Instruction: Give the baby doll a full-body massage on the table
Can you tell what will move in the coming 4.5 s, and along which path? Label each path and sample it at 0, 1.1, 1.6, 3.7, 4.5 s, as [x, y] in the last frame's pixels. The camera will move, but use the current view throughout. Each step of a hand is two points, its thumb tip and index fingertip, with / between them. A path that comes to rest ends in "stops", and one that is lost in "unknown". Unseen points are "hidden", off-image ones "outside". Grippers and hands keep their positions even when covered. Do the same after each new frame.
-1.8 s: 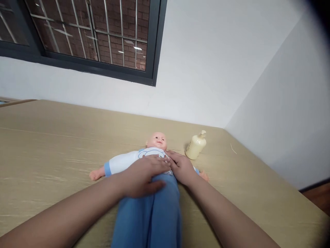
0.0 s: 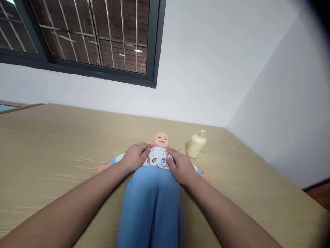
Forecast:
left hand: [150, 148]/[154, 149] [161, 159]/[165, 151] [153, 149]/[155, 151] unknown
right hand: [167, 157]/[164, 151] [169, 154]/[165, 156] [168, 156]/[166, 151] [170, 154]/[168, 158] [169, 155]/[166, 155]

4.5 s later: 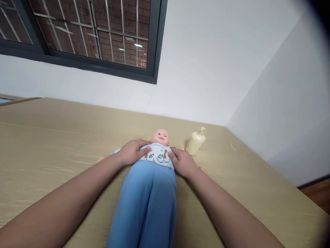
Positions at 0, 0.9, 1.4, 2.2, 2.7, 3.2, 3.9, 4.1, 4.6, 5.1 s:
left hand: [152, 149]/[154, 144] [153, 147]/[152, 155] [153, 146]/[151, 157] [161, 175]/[172, 161] [153, 148]/[157, 149] [142, 156]/[145, 150] [114, 163]/[115, 157] [114, 159]/[111, 158] [113, 150]/[113, 153] [111, 148]/[112, 153]
right hand: [169, 152]/[165, 152] [146, 195]/[142, 169] [167, 154]/[172, 157] [170, 153]/[168, 157] [170, 152]/[169, 156] [172, 156]/[171, 154] [197, 177]/[199, 173] [195, 169]/[200, 168] [200, 159]/[201, 159] [201, 154]/[199, 157]

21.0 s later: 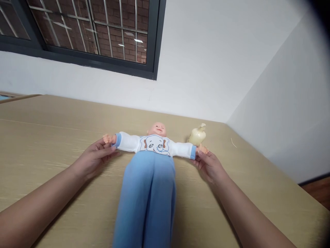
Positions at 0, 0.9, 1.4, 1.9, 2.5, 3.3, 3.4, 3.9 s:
baby doll in white top and blue pants: [152, 166] [155, 169] [152, 171] [152, 168] [153, 171] [152, 176] [152, 176] [149, 169]
left hand: [119, 146]/[119, 140] [138, 174]/[141, 146] [137, 169]/[141, 146] [124, 147]/[123, 143] [126, 148]/[125, 147] [131, 167]/[144, 152] [130, 166]/[143, 151] [118, 143]/[120, 142]
right hand: [198, 150]/[194, 148] [172, 172]/[174, 149] [167, 178]/[170, 152] [190, 152]/[190, 147] unknown

